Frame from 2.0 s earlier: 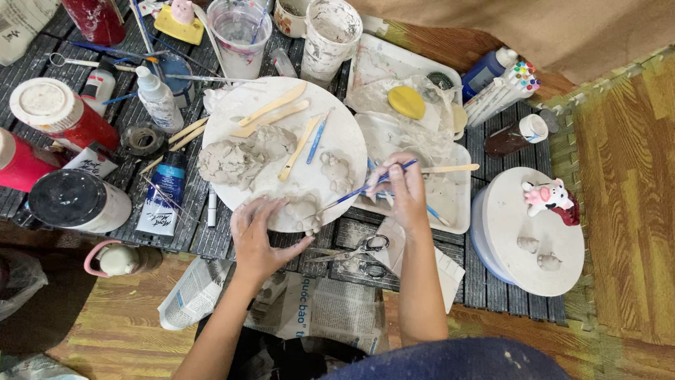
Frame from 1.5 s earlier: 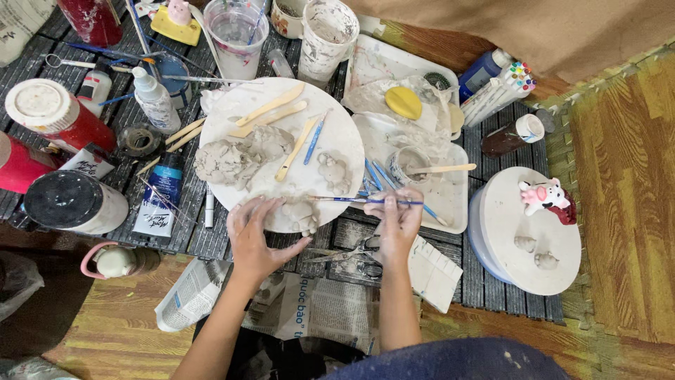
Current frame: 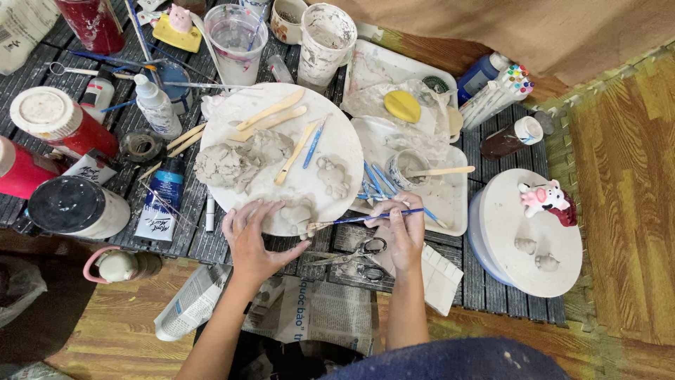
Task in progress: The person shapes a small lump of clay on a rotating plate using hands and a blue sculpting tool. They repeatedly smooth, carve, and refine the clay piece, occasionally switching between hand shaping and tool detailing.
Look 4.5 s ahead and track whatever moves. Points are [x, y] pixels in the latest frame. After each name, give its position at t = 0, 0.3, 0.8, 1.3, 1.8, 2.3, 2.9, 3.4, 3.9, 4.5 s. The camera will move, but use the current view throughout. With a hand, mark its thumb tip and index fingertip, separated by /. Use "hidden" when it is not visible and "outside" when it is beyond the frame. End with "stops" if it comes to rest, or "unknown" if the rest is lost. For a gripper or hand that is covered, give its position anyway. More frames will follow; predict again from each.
blue-handled paintbrush: [365, 218] [363, 221] [368, 223] [375, 239] [385, 236] [370, 257] [364, 265] [368, 257] [382, 241] [392, 225]
small gray clay figure: [295, 215] [296, 217] [298, 217] [300, 218] [301, 216] [319, 211] stops
left hand: [306, 244]/[275, 204] [306, 242]/[275, 204] [306, 242]/[276, 204] [306, 238]/[276, 205] [303, 237]/[280, 206] [314, 242]/[299, 211] stops
right hand: [396, 209]/[395, 198] [393, 212]/[393, 200] [402, 215]/[402, 207] [407, 237]/[410, 226] [417, 241]/[421, 229] [391, 269]/[393, 263] [386, 276]/[383, 270] [393, 273]/[393, 260] [419, 243]/[416, 228] [433, 220]/[431, 206]

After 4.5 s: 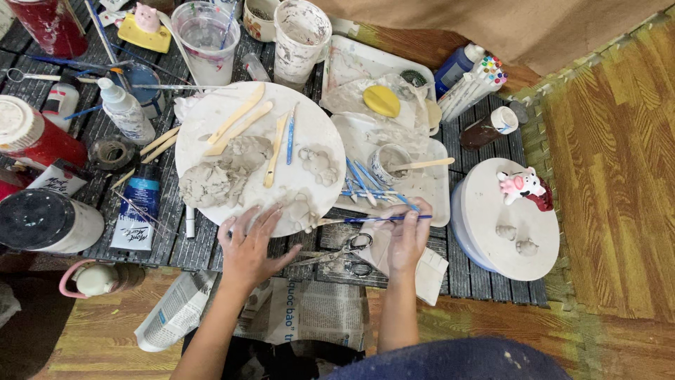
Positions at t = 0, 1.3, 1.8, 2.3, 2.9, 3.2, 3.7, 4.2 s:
blue-handled paintbrush: [373, 220] [330, 252] [326, 255] [330, 251] [345, 243] [345, 245] [354, 242] [346, 255]
small gray clay figure: [298, 212] [286, 217] [287, 216] [296, 214] [316, 199] [316, 199] [312, 203] [304, 208]
left hand: [297, 243]/[276, 212] [291, 240]/[264, 205] [290, 238]/[265, 206] [294, 234]/[273, 205] [312, 218]/[300, 200] [313, 217]/[301, 199] [317, 229]/[294, 202] [311, 231]/[287, 205]
right hand: [413, 212]/[410, 199] [305, 242]/[308, 226] [303, 238]/[306, 231] [306, 237]/[318, 223] [329, 222]/[334, 217] [329, 219]/[333, 218] [336, 218]/[342, 210] [326, 228]/[330, 216]

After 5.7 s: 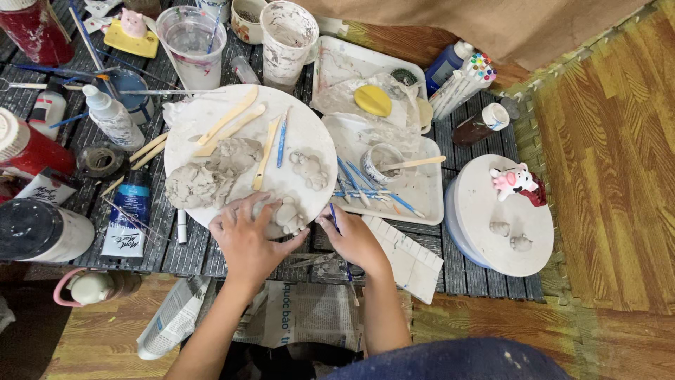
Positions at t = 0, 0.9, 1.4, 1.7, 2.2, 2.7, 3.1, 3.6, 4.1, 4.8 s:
blue-handled paintbrush: [344, 251] [340, 258] [334, 265] [354, 260] [332, 264] [302, 263] [297, 269] [347, 261] [360, 265] [355, 264]
small gray clay figure: [287, 215] [284, 216] [278, 221] [269, 223] [269, 219] [266, 221] [264, 224] [265, 223] [267, 222] [273, 233]
left hand: [303, 230]/[275, 207] [302, 239]/[269, 207] [280, 245]/[268, 204] [272, 246]/[260, 202] [283, 253]/[249, 196] [272, 243]/[254, 198] [271, 246]/[254, 201] [271, 245]/[253, 204] [279, 240]/[253, 195] [281, 256]/[265, 206]
right hand: [321, 221]/[323, 213] [319, 234]/[315, 227] [320, 237]/[314, 228] [347, 225]/[341, 217] [323, 234]/[317, 226] [291, 254]/[272, 240] [286, 263]/[266, 247] [335, 232]/[322, 227] [358, 228]/[347, 223] [347, 231]/[337, 227]

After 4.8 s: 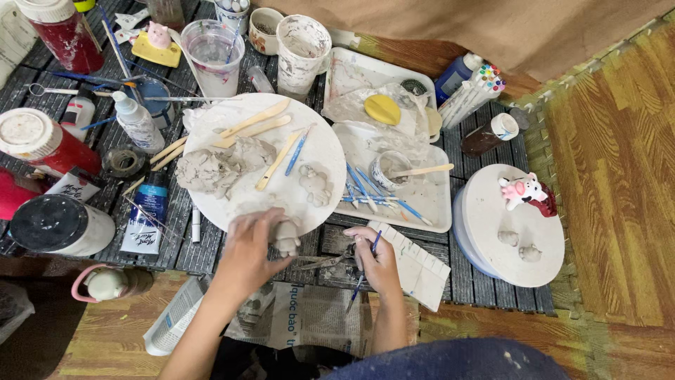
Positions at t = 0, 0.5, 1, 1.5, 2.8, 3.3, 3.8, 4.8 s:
blue-handled paintbrush: [364, 270] [337, 276] [330, 270] [324, 262] [306, 269] [314, 255] [338, 261] [336, 214]
small gray clay figure: [286, 236] [299, 240] [295, 236] [303, 232] [281, 219] [289, 223] [284, 221] [288, 227]
left hand: [292, 259]/[279, 210] [308, 271]/[286, 209] [302, 262]/[285, 204] [299, 255]/[296, 217] [291, 244]/[260, 192] [297, 246]/[257, 186] [293, 242]/[244, 184] [295, 246]/[261, 190]
right hand: [357, 237]/[347, 233] [310, 240]/[293, 247] [305, 232]/[303, 241] [290, 242]/[297, 234] [299, 260]/[278, 236] [301, 246]/[284, 219] [330, 235]/[320, 216] [348, 208]/[359, 207]

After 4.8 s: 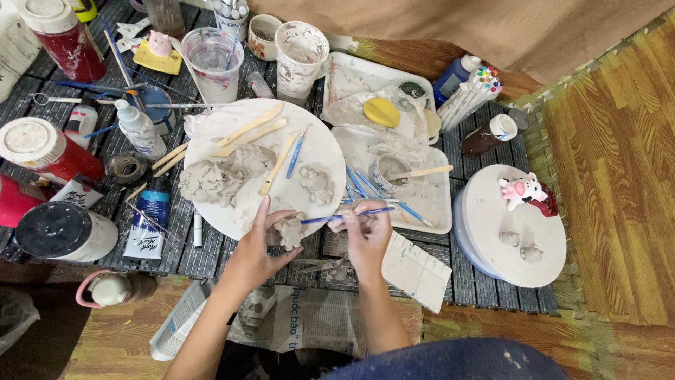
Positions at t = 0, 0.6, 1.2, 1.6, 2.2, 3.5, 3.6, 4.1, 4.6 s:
blue-handled paintbrush: [337, 217] [348, 209] [357, 213] [323, 254] [339, 249] [338, 243] [330, 247] [349, 242] [358, 236]
small gray clay figure: [289, 231] [290, 229] [278, 224] [272, 222] [274, 222] [271, 220] [271, 218] [279, 215] [276, 220]
left hand: [297, 249]/[262, 195] [300, 249]/[259, 193] [291, 245]/[236, 185] [288, 242]/[226, 182] [289, 241]/[229, 182] [286, 239]/[227, 186] [285, 239]/[229, 185] [291, 233]/[250, 171] [290, 243]/[251, 177]
right hand: [349, 211]/[360, 209] [359, 202]/[367, 202] [376, 212]/[382, 212] [331, 263]/[340, 267] [348, 256]/[356, 259] [352, 254]/[352, 255] [348, 255]/[349, 258] [370, 243]/[372, 243] [382, 234]/[383, 236]

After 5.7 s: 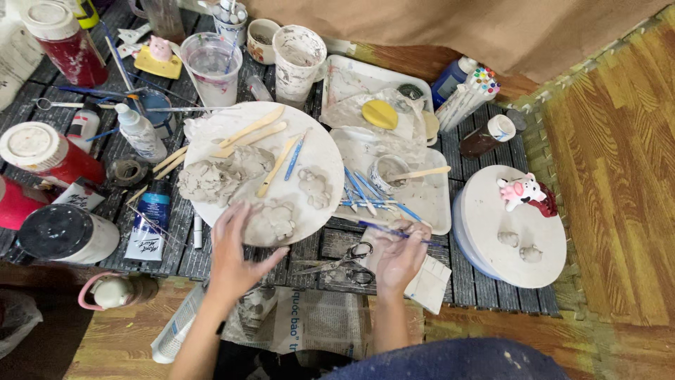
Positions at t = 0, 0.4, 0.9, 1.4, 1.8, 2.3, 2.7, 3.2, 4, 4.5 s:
blue-handled paintbrush: [385, 229] [338, 139] [314, 140] [313, 160] stops
left hand: [283, 251]/[245, 202] [274, 258]/[245, 231] [269, 254]/[243, 232] [268, 255]/[243, 232] [266, 254]/[240, 233] [266, 254]/[242, 233] [283, 254]/[267, 224] [288, 250]/[275, 223] [250, 233]/[239, 224] [292, 243]/[280, 231]
right hand: [416, 227]/[410, 224] [361, 143]/[359, 134] [336, 140]/[336, 137] [305, 200]/[316, 174] [337, 181]/[333, 172] [323, 195]/[331, 172] [304, 206]/[310, 185] [307, 231]/[295, 218] [327, 236]/[318, 223] [313, 248]/[310, 227]

